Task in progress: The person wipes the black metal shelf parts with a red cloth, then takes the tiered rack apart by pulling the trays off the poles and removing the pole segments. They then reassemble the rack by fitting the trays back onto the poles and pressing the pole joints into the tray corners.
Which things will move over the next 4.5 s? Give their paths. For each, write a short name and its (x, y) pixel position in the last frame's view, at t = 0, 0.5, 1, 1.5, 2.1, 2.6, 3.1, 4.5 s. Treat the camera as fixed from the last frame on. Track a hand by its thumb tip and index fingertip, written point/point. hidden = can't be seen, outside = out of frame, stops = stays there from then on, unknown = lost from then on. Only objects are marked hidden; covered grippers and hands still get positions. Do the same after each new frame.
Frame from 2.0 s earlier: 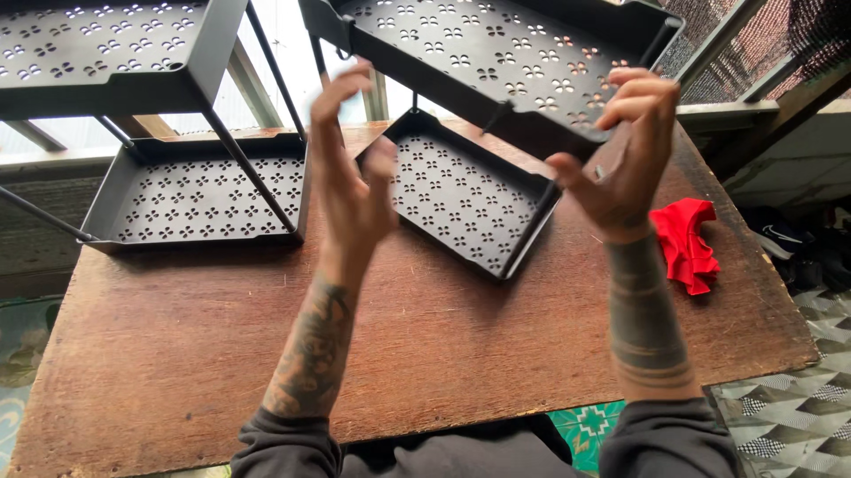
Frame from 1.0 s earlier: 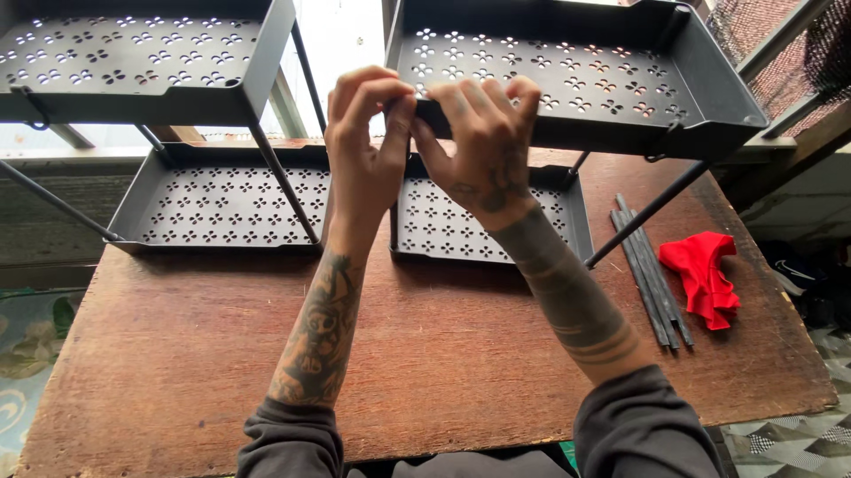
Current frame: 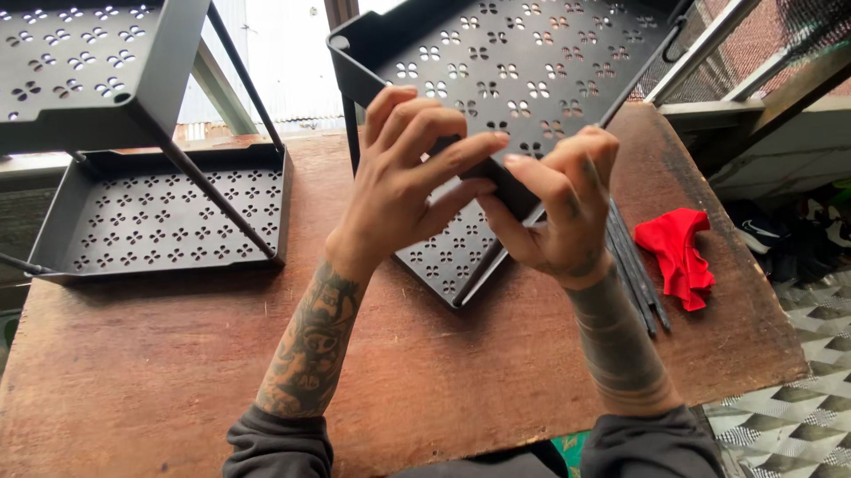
black two-tier rack: (485, 146) (488, 146) (474, 167) (496, 155) (501, 142) (502, 154) (508, 150) (530, 102)
left hand: (495, 185)/(504, 136) (492, 185)/(500, 134) (333, 72)/(316, 10) (422, 178)/(431, 104) (432, 197)/(434, 189) (442, 195)/(445, 186) (391, 180)/(356, 147) (419, 173)/(413, 158)
right hand: (478, 190)/(513, 162) (474, 187)/(505, 165) (511, 216)/(542, 187) (593, 176)/(577, 143) (402, 152)/(397, 96) (413, 165)/(419, 111) (650, 188)/(641, 163) (622, 171)/(628, 180)

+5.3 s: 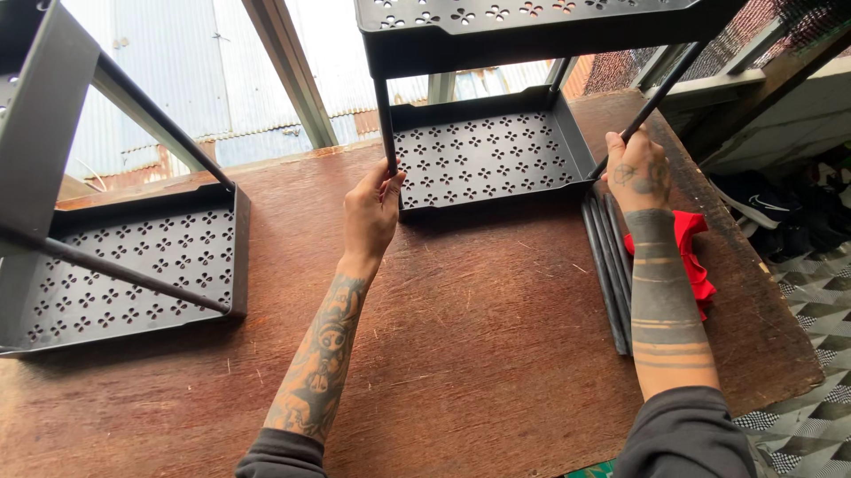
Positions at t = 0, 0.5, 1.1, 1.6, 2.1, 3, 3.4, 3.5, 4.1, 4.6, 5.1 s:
black two-tier rack: (505, 90) (504, 91) (500, 72) (501, 73) (508, 75) stops
black perforated tray with hooks: (27, 106) (27, 106) (27, 106) (27, 106) (27, 106) (27, 106) (27, 106) (18, 101) (160, 144) (176, 183) (177, 174)
black perforated tray with four poles: (120, 272) (120, 272) (120, 272) (120, 272) (120, 272) (120, 272) (120, 272) (159, 268) (264, 291) (277, 325) (255, 322)
left hand: (402, 175)/(397, 155) (411, 173)/(404, 157) (404, 166)/(396, 152) (408, 168)/(400, 155) (415, 170)/(400, 139) (32, 376)/outside (86, 355)/(56, 327) (101, 347)/(71, 319) (282, 358)/(273, 322) (369, 377)/(380, 351) (304, 398)/(320, 369)
right hand: (611, 132)/(617, 142) (618, 125)/(624, 132) (606, 129)/(616, 133) (610, 123)/(616, 135) (614, 130)/(653, 117) (81, 310)/(85, 270) (116, 279)/(118, 273) (132, 287)/(135, 281) (328, 336)/(316, 319) (409, 371)/(391, 334) outside/(198, 420)

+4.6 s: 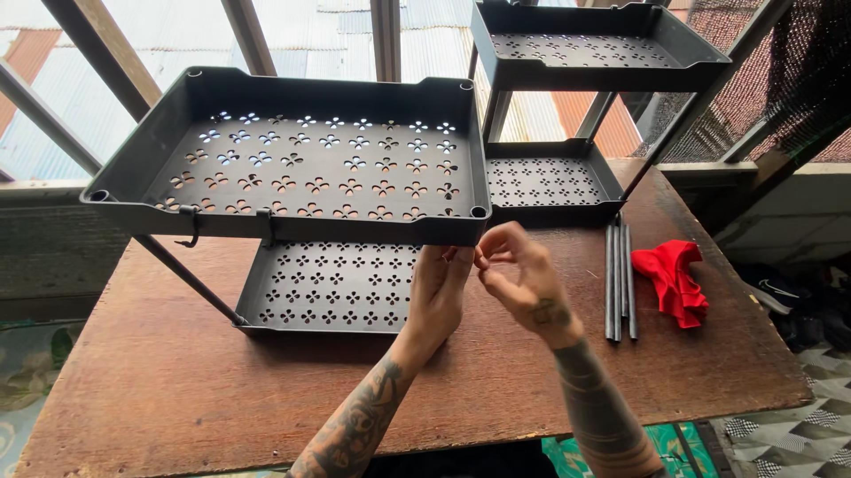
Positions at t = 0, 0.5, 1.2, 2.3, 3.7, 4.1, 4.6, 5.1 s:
black perforated tray with hooks: (303, 162) (232, 135) (107, 141) (200, 150) (226, 124) (180, 126) (179, 132) (180, 134)
black perforated tray with four poles: (346, 285) (334, 275) (322, 267) (330, 264) (331, 267) (328, 265) (339, 265) (339, 264)
left hand: (468, 248)/(476, 234) (420, 258)/(432, 244) (381, 252)/(398, 263) (327, 282)/(322, 270) (372, 233)/(376, 215) (359, 254)/(350, 230) (357, 244)/(349, 218) (363, 255)/(355, 239)
right hand: (484, 269)/(476, 240) (402, 256)/(399, 206) (358, 241)/(358, 214) (434, 157)/(418, 155) (390, 229)/(369, 231) (389, 238)/(372, 236) (399, 225)/(384, 207) (406, 220)/(403, 206)

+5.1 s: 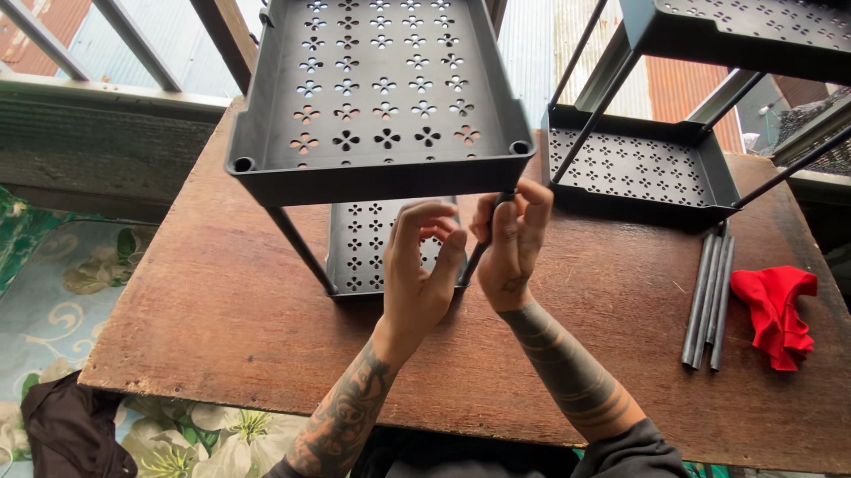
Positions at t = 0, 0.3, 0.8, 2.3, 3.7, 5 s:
black perforated tray with hooks: (382, 77) (417, 78) (413, 87) (428, 91) (493, 80) (461, 136)
black perforated tray with four poles: (395, 228) (409, 230) (408, 217) (410, 214) (458, 226) (438, 263)
left hand: (455, 235)/(448, 216) (362, 268)/(332, 268) (392, 240)/(384, 221) (394, 272)/(405, 256) (328, 163)/(328, 154) (280, 158)/(276, 140)
right hand: (510, 204)/(507, 186) (557, 173)/(553, 163) (426, 233)/(442, 195) (409, 268)/(434, 242) (543, 206)/(614, 163) (452, 283)/(478, 258)

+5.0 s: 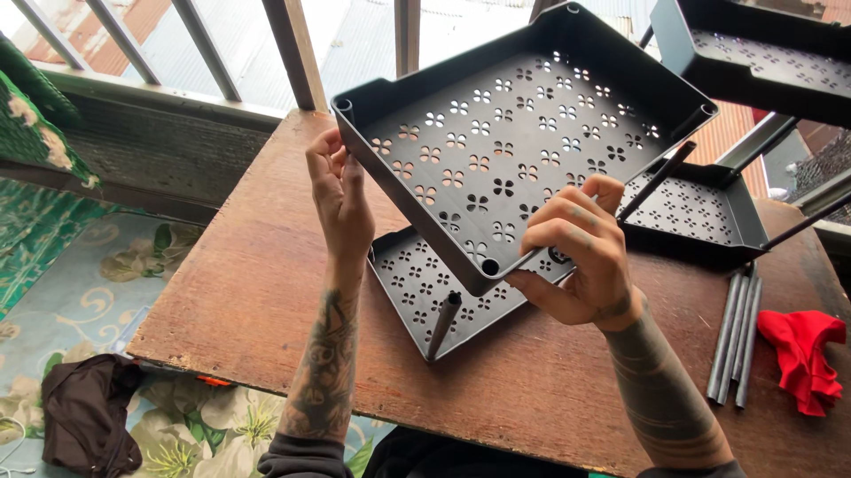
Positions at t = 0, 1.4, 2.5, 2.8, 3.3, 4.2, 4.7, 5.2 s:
black perforated tray with hooks: (519, 146) (637, 141) (605, 345) (587, 334) (539, 308) (551, 287) stops
black perforated tray with four poles: (472, 272) (427, 255) (427, 255) (425, 241) (383, 211) (374, 205) stops
left hand: (353, 154)/(350, 139) (370, 278)/(362, 231) (473, 329)/(454, 289) (450, 291)/(448, 283) (405, 254)/(401, 251) (553, 365)/(557, 345) (540, 374)/(538, 363) (576, 363)/(584, 342)
right hand: (501, 273)/(526, 253) (596, 309)/(652, 267) (551, 458)/(579, 446) (536, 435)/(563, 421) (501, 388)/(496, 377) (613, 350)/(618, 336) (551, 380)/(555, 362) (596, 364)/(607, 346)

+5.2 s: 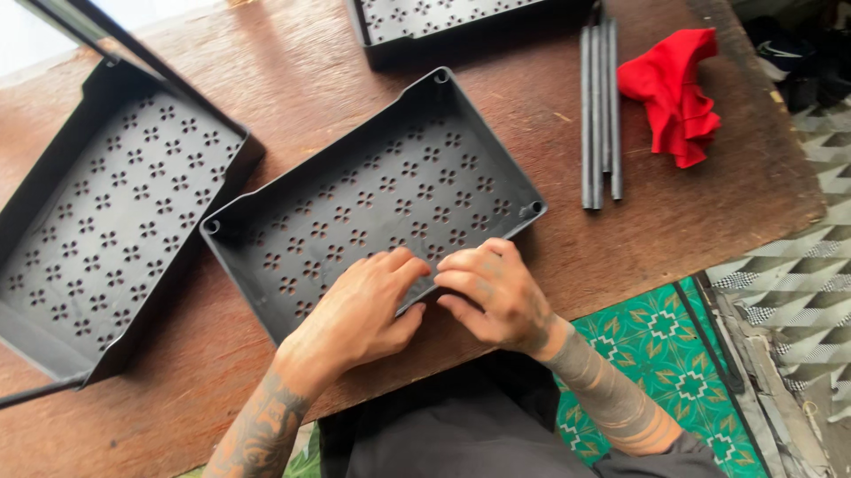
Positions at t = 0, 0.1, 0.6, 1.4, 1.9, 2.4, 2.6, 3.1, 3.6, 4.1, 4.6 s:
red cloth: (672, 93) (672, 93) (672, 93) (564, 53) (339, 217) (400, 169) (315, 220) (382, 145) (397, 220) (332, 304) (449, 218)
left hand: (423, 308)/(426, 276) (460, 285)/(464, 248) (589, 168)/(615, 108) (516, 161)/(525, 90) (313, 273)/(294, 229) (269, 296)/(243, 244) (269, 298)/(239, 242) (259, 301)/(194, 244) (258, 297)/(194, 243) (256, 295)/(198, 240) (264, 292)/(213, 237)
right hand: (445, 296)/(444, 278) (482, 263)/(486, 243) (628, 112)/(675, 51) (575, 93)/(572, 42) (384, 234)/(335, 186) (383, 200)/(378, 152) (312, 262)/(286, 221) (392, 182)/(366, 161) (415, 250)/(395, 252) (343, 336)/(324, 328) (445, 229)/(439, 223)

